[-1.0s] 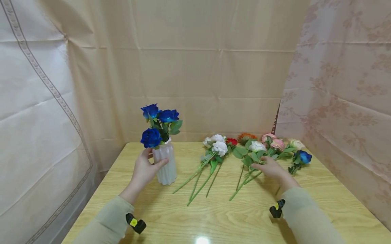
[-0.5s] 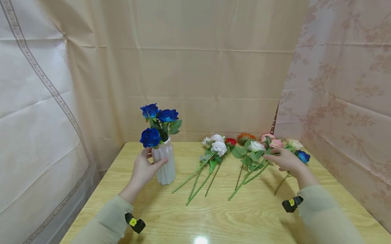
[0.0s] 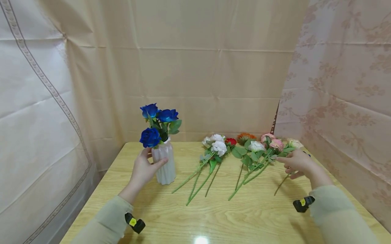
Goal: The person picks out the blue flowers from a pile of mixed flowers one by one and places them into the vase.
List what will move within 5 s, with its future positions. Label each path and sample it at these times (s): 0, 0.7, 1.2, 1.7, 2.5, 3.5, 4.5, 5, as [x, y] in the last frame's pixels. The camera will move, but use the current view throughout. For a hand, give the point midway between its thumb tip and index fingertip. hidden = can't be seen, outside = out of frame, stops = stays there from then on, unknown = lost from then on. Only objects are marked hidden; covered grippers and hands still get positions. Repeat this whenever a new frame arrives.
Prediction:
blue rose: [302, 158] [302, 158] [301, 159] [296, 158] [298, 155] [296, 134] [277, 117] [264, 114]
right hand: [280, 161] [286, 176] [286, 180] [289, 181] [288, 176] [285, 164] [271, 151] [256, 150]

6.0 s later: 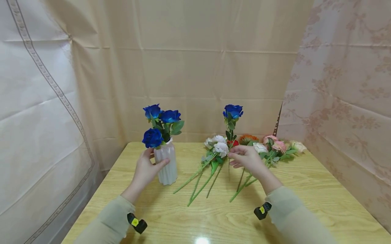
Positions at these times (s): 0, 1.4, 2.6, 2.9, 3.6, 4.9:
blue rose: [233, 115] [234, 114] [229, 115] [227, 116] [224, 118] [220, 120]
left hand: [164, 152] [163, 160] [199, 153] [205, 151] [216, 146] [220, 146]
right hand: [230, 153] [229, 153] [226, 156] [224, 157] [222, 159] [217, 161]

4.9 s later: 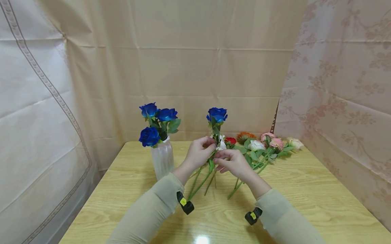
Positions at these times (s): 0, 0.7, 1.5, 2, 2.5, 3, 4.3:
blue rose: [217, 118] [214, 116] [203, 109] [183, 97] [166, 86] [152, 76] [154, 77]
left hand: [217, 144] [214, 142] [203, 136] [188, 125] [176, 116] [163, 108] [156, 107]
right hand: [215, 159] [220, 153] [223, 151] [218, 148] [210, 148] [203, 145] [195, 140]

